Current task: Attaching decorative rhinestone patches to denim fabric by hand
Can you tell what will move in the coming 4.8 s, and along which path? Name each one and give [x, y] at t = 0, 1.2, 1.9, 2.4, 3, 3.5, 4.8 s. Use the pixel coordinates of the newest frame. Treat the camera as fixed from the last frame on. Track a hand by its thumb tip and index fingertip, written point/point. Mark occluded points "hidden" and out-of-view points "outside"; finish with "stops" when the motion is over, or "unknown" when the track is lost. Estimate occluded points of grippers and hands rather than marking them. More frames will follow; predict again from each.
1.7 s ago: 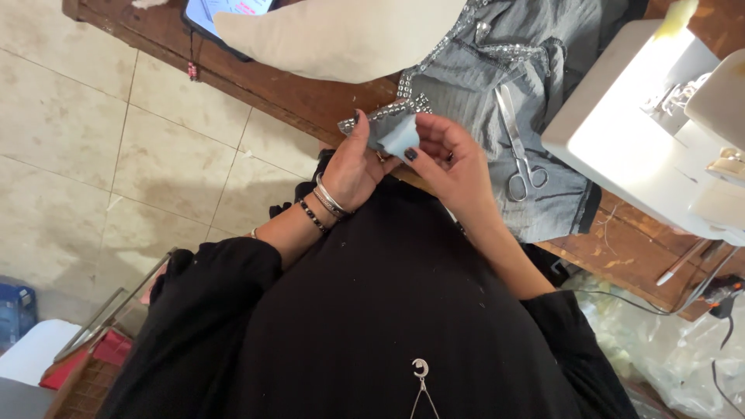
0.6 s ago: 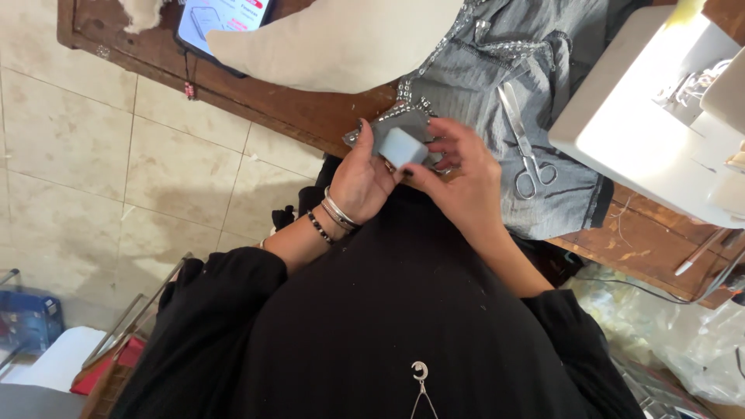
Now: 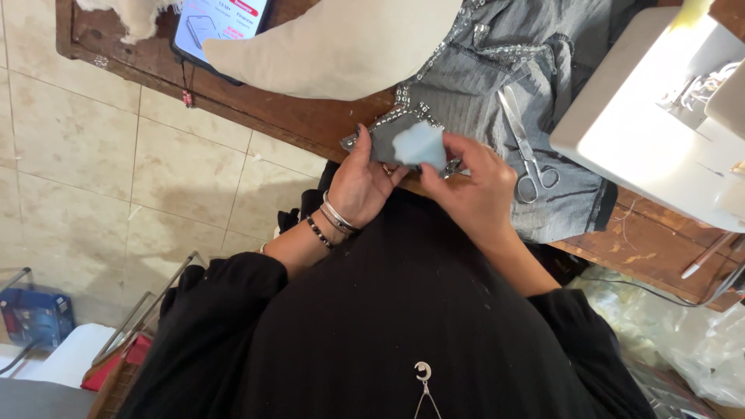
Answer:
light blue foam piece: [420, 145] [409, 141] [408, 144] [437, 134] [465, 129] [469, 140] [393, 157]
small gray rhinestone fabric patch: [392, 130] [394, 128] [393, 131] [398, 140] [423, 144] [423, 148] [414, 146]
left hand: [359, 122]/[399, 125] [369, 125]/[401, 120] [362, 126]/[400, 120] [389, 157]/[374, 119] [401, 127]/[404, 118] [408, 118]/[404, 122] [394, 188]/[397, 180]
right hand: [418, 161]/[441, 140] [412, 159]/[432, 132] [411, 162]/[431, 128] [442, 148]/[463, 120] [470, 145]/[487, 121] [474, 156]/[492, 136] [392, 195]/[408, 176]

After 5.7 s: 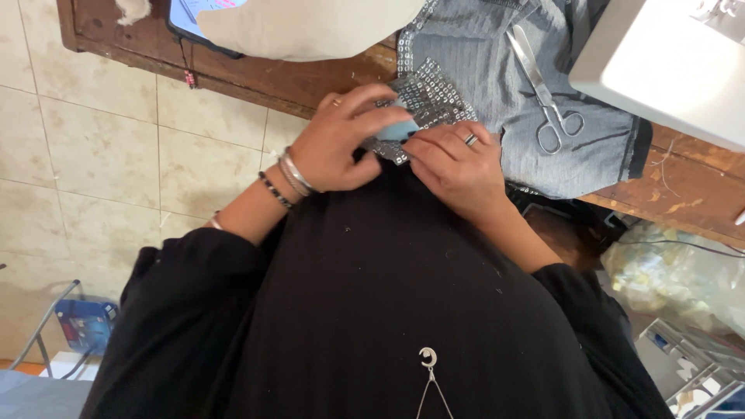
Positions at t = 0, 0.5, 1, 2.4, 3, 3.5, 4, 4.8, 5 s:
light blue foam piece: [397, 126] [403, 139] [405, 132] hidden hidden hidden hidden [410, 140] [411, 135]
small gray rhinestone fabric patch: [426, 107] [435, 117] [437, 121] [416, 104] [416, 102] [420, 105] [424, 112] [439, 116] [442, 117]
left hand: [382, 155]/[411, 114] [392, 146]/[416, 122] [399, 144]/[417, 109] [417, 140]/[419, 129] [412, 136]/[411, 125] [418, 138]/[414, 125] [420, 145]/[422, 134] [396, 139]/[425, 125] [395, 153]/[427, 132]
right hand: [409, 145]/[407, 146] [410, 176]/[409, 172] [409, 181]/[409, 178] [425, 114]/[425, 115] [420, 113]/[421, 109] [424, 115]/[430, 105] [438, 106]/[429, 103] [416, 157]/[417, 160] [417, 161]/[417, 157]

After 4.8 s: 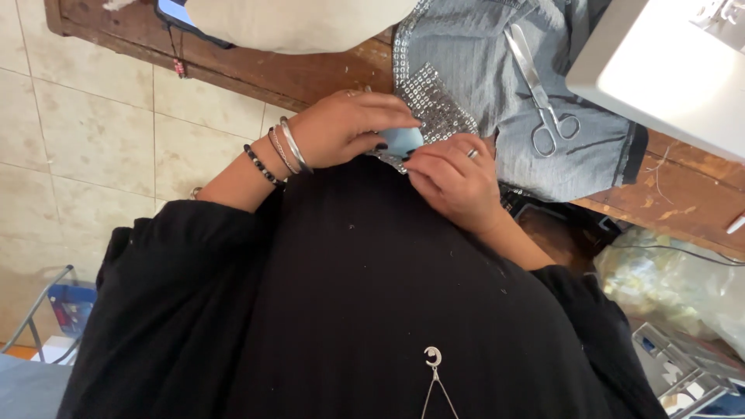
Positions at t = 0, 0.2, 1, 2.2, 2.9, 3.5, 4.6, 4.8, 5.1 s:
light blue foam piece: [402, 140] [404, 135] [432, 142] [423, 135] hidden hidden hidden hidden hidden
small gray rhinestone fabric patch: [432, 116] [434, 118] [449, 118] [440, 119] [413, 118] [406, 119] [419, 118] stops
left hand: [388, 138]/[417, 125] [387, 151]/[420, 132] [407, 146]/[442, 118] [410, 145]/[423, 131] [385, 132]/[400, 106] [354, 127]/[367, 102] [421, 144]/[420, 131] stops
right hand: [407, 158]/[408, 161] [408, 161]/[408, 158] [411, 181]/[408, 178] [420, 167]/[422, 163] [432, 108]/[433, 108] [430, 105]/[431, 106] [425, 91]/[426, 71] [430, 90]/[424, 73] [430, 90]/[429, 85]

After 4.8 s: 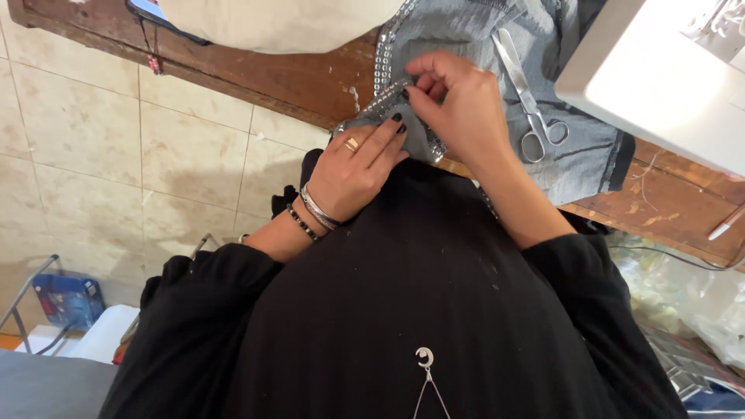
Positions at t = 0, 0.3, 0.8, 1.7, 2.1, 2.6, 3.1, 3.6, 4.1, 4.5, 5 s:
light blue foam piece: hidden hidden hidden [462, 199] [491, 222] [526, 250] hidden hidden hidden [424, 156] hidden
small gray rhinestone fabric patch: [406, 121] [405, 121] [396, 120] [444, 193] [528, 236] [534, 242] [514, 238] [544, 203] [449, 132] [428, 134] [427, 128]
left hand: [407, 148]/[403, 135] [408, 148]/[403, 134] [409, 148]/[402, 134] [441, 200]/[442, 171] [499, 237]/[499, 210] [497, 251]/[514, 219] [488, 235]/[485, 210] [526, 200]/[523, 177] [438, 134]/[439, 106] [409, 159]/[418, 98] [392, 142]/[393, 120]
right hand: [414, 93]/[409, 75] [414, 94]/[413, 88] [403, 111]/[410, 89] [475, 194]/[489, 162] [513, 281]/[540, 221] [583, 250]/[579, 239] [519, 295]/[537, 246] [551, 220]/[578, 182] [474, 138]/[477, 119] [461, 154]/[466, 141] [445, 170]/[453, 159]

